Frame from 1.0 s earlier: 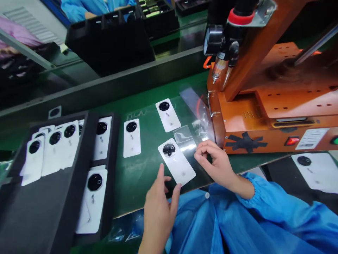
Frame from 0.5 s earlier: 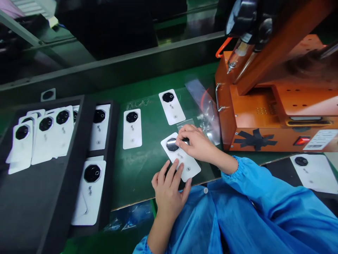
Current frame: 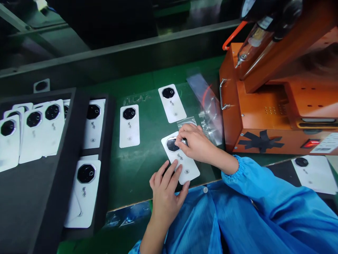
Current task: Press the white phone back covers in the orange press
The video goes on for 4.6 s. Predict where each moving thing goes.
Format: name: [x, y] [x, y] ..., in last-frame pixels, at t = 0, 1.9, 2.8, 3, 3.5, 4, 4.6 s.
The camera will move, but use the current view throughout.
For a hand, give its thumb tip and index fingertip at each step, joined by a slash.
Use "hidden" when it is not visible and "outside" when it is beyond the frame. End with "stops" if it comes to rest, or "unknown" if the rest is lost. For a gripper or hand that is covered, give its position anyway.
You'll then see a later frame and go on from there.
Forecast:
white phone back cover: [180, 157] [270, 181] outside outside outside outside outside
left hand: [184, 180]/[183, 167] [221, 146]/[220, 140] [280, 124]/[270, 116] [280, 125]/[269, 119] [283, 124]/[269, 121] [324, 111]/[294, 120] [301, 155]/[284, 167]
right hand: [177, 142]/[180, 146] outside/[309, 210] outside outside outside outside outside

